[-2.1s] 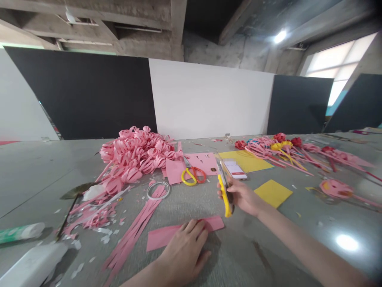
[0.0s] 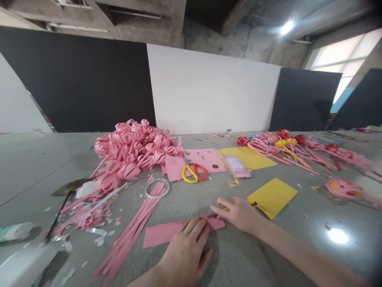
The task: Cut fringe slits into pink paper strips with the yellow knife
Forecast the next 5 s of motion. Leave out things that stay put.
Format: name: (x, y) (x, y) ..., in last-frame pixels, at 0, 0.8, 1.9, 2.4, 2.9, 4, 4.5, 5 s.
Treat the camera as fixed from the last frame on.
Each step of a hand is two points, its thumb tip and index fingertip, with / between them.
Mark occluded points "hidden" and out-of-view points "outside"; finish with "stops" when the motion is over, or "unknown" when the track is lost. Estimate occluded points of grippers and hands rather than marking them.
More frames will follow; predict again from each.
yellow utility knife: (229, 209) (232, 208) (238, 208) (239, 209) (241, 209) (244, 207) (246, 207) (245, 204)
folded pink paper strip: (184, 230) (184, 230) (184, 229) (185, 229) hidden (185, 229) (184, 229) (180, 238)
right hand: (220, 214)/(212, 209) (221, 213)/(217, 211) (224, 213)/(221, 211) (225, 213)/(222, 211) (227, 214)/(220, 210) (231, 213)/(223, 209) (233, 212)/(226, 209) (227, 191)/(225, 195)

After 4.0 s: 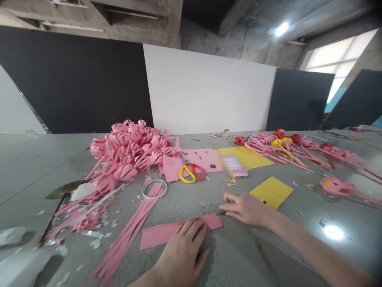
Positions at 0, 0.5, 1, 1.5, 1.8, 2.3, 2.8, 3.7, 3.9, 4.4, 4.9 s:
yellow utility knife: (241, 206) (243, 206) (242, 203) (233, 227) (231, 231) (229, 235) (229, 235) (229, 233) (229, 235) (235, 225) (230, 199)
folded pink paper strip: (182, 230) (182, 230) (178, 238) (173, 238) (169, 240) (167, 245) (169, 246) (184, 246) (184, 244) (183, 237) (184, 227)
left hand: (205, 250)/(212, 227) (205, 250)/(212, 228) (196, 233)/(206, 230) (204, 215)/(208, 219) (206, 214)/(206, 226) (208, 219)/(211, 227) (206, 215)/(208, 219) (202, 221)/(205, 231) (202, 217)/(202, 229) (195, 246)/(206, 238) (197, 241)/(207, 231)
right hand: (228, 212)/(221, 209) (230, 211)/(223, 209) (224, 191)/(222, 195) (212, 217)/(210, 200) (209, 222)/(209, 205) (208, 229)/(206, 210) (209, 226)/(206, 209) (210, 229)/(207, 211) (210, 229)/(208, 215) (215, 214)/(215, 202) (220, 198)/(216, 201)

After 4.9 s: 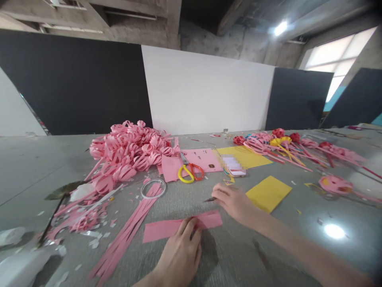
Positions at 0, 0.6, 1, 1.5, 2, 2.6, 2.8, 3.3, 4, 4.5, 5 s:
yellow utility knife: (228, 199) (223, 207) (221, 207) (221, 207) (221, 206) (223, 207) (225, 206) (233, 204) (225, 204) (221, 208) (220, 208)
right hand: (218, 197)/(214, 201) (216, 210)/(203, 208) (214, 211)/(202, 209) (213, 210)/(201, 210) (213, 209)/(202, 210) (215, 209)/(204, 210) (217, 209)/(205, 209) (224, 205)/(212, 204) (217, 207)/(204, 204) (213, 211)/(200, 208) (211, 212)/(199, 209)

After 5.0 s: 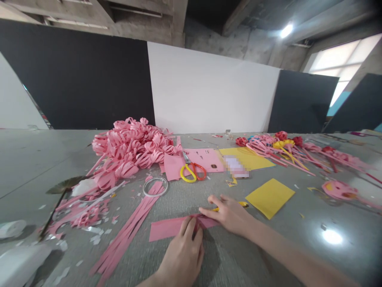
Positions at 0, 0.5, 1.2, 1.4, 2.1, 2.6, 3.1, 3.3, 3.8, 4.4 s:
yellow utility knife: (223, 209) (224, 208) (225, 208) (227, 208) (235, 205) (227, 208) (224, 211) stops
right hand: (213, 212)/(201, 209) (213, 211)/(202, 209) (217, 210)/(206, 209) (217, 210)/(206, 209) (224, 205)/(214, 202) (218, 211)/(205, 207) (215, 214)/(203, 210) stops

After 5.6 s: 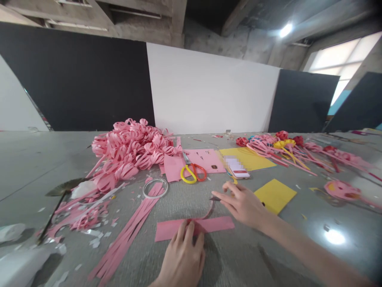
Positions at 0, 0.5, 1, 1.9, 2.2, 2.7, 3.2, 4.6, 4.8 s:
yellow utility knife: (237, 200) (226, 209) (224, 212) (224, 211) (224, 212) (228, 211) (235, 206) (224, 212) (225, 212)
folded pink paper strip: (195, 227) (199, 226) (200, 225) (200, 225) (200, 225) (200, 225) (200, 225) (204, 226) (205, 226)
right hand: (225, 199)/(213, 192) (218, 212)/(204, 208) (216, 214)/(203, 211) (214, 214)/(201, 212) (213, 214)/(202, 212) (218, 212)/(206, 211) (223, 208)/(212, 204) (214, 216)/(202, 213) (214, 215)/(203, 213)

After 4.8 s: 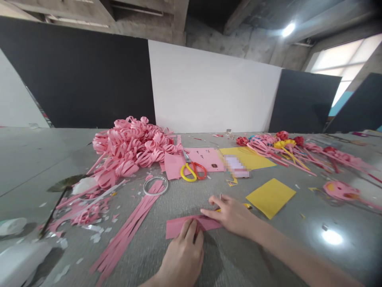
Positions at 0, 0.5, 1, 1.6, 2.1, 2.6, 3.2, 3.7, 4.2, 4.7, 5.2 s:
yellow utility knife: (224, 210) (226, 211) (235, 209) (229, 207) (223, 212) (222, 212) (224, 211) (226, 211) (236, 207) (227, 208) (223, 211)
folded pink paper strip: (204, 223) (204, 223) (204, 223) (205, 222) (207, 223) (207, 223) (207, 223) (208, 223) (207, 223) (211, 221) (212, 221)
right hand: (214, 213)/(202, 211) (216, 213)/(204, 211) (224, 209)/(212, 207) (217, 210)/(206, 204) (215, 214)/(200, 210) (213, 214)/(199, 211) (214, 214)/(202, 211) (215, 212)/(203, 211) (224, 208)/(213, 206) (217, 210)/(204, 204) (215, 213)/(201, 210)

